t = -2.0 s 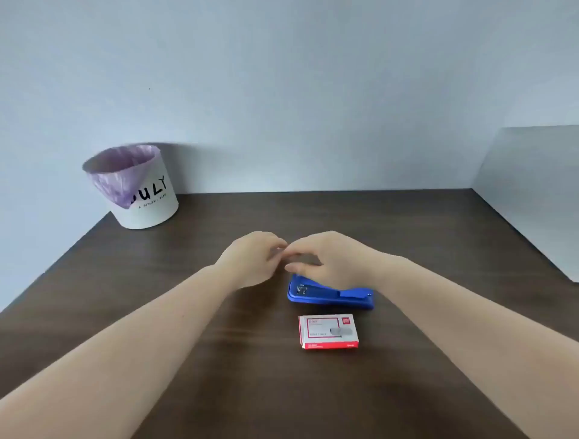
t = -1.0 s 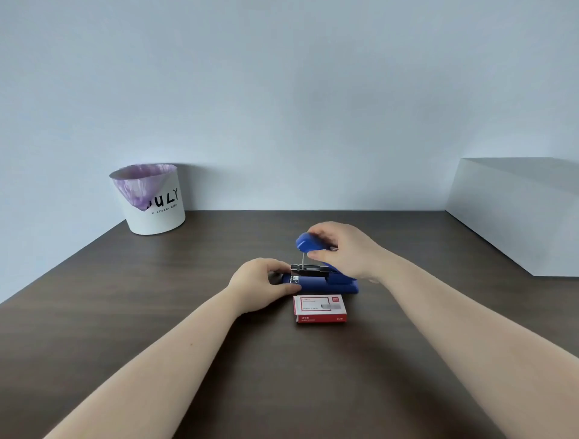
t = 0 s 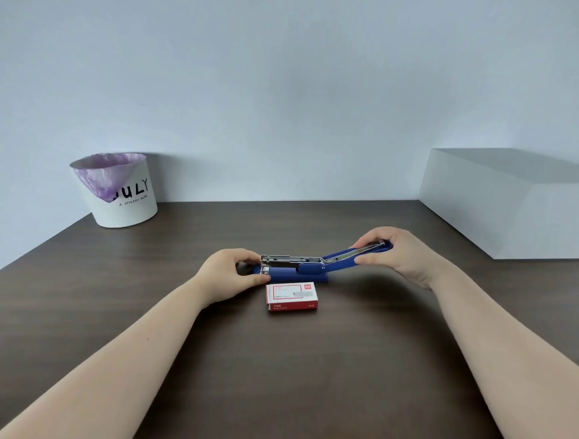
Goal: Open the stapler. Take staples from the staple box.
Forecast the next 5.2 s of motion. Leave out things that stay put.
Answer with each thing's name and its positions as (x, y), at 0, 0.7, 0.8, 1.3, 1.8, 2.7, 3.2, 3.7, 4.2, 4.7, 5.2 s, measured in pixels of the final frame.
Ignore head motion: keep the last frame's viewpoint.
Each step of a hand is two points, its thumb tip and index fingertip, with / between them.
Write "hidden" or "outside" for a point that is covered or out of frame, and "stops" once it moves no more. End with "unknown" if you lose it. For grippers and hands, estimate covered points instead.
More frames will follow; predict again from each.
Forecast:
red and white staple box: (292, 296) (292, 296) (292, 296) (292, 295) (284, 295) (277, 290) (273, 285) (274, 288) (274, 292) (276, 298) (280, 298)
silver strip of staples: hidden hidden hidden hidden hidden (307, 299) (302, 294) (302, 293) (318, 273) (303, 281) (313, 266)
left hand: (269, 276)/(264, 261) (260, 269)/(258, 259) (277, 290)/(274, 268) (291, 313)/(287, 283) (274, 310)/(274, 282) (260, 304)/(264, 277) (258, 297)/(261, 273) (260, 301)/(261, 277) (261, 304)/(259, 280) (269, 313)/(269, 287) (263, 290)/(264, 277)
right hand: (356, 262)/(355, 250) (344, 238)/(349, 235) (331, 249)/(334, 245) (314, 309)/(303, 276) (302, 310)/(296, 285) (311, 295)/(311, 278) (312, 291)/(308, 292) (308, 294)/(304, 293) (322, 281)/(325, 278) (305, 292)/(305, 285) (317, 273)/(318, 270)

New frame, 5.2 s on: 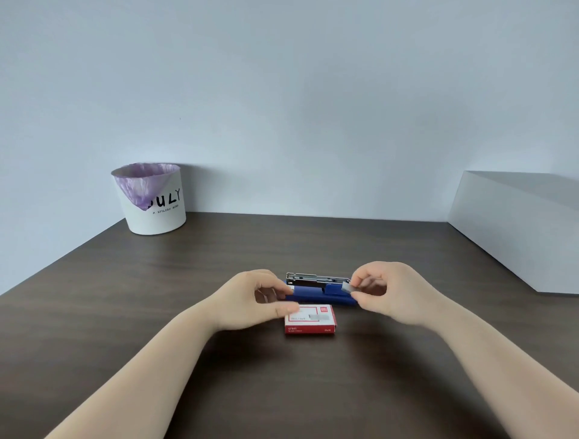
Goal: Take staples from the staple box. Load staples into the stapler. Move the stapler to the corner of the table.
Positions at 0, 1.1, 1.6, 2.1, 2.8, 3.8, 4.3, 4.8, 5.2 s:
blue stapler: (322, 288) (320, 288) (321, 289) (319, 289) (320, 289) (323, 288) (318, 285) (360, 269) (431, 254)
silver strip of staples: (347, 287) (328, 279) (333, 280) (322, 279) hidden hidden hidden hidden hidden
left hand: (296, 309)/(296, 295) (286, 297)/(290, 275) (284, 294)/(289, 275) (284, 295)/(288, 275) (285, 296)/(288, 278) (284, 297)/(287, 280) (285, 298)/(286, 280) (285, 249)/(280, 261) (393, 250)/(385, 258)
right hand: (351, 295)/(352, 292) (337, 274)/(328, 277) (348, 278)/(344, 291) (335, 274)/(332, 287) (337, 282)/(330, 261) (326, 261)/(314, 221) (334, 280)/(330, 267) (380, 269)/(390, 273) (446, 257)/(456, 260)

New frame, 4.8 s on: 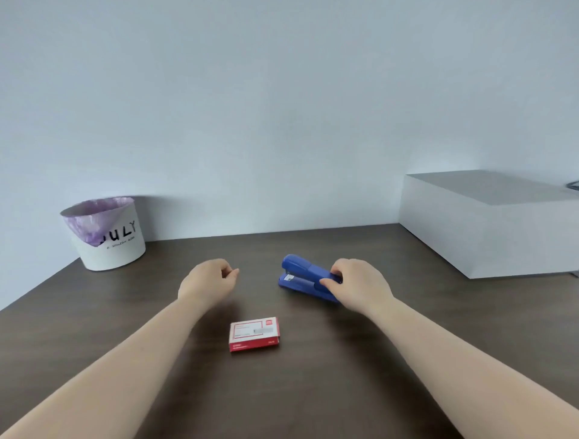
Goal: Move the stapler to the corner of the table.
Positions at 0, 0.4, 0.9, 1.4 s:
blue stapler: (310, 279) (379, 256) (397, 233) (405, 223)
left hand: (236, 269)/(231, 281) (339, 257)/(333, 266) (374, 254)/(370, 260) (376, 250)/(372, 256)
right hand: (324, 277)/(334, 279) (386, 258)/(396, 259) (407, 237)/(411, 234) (413, 237)/(410, 232)

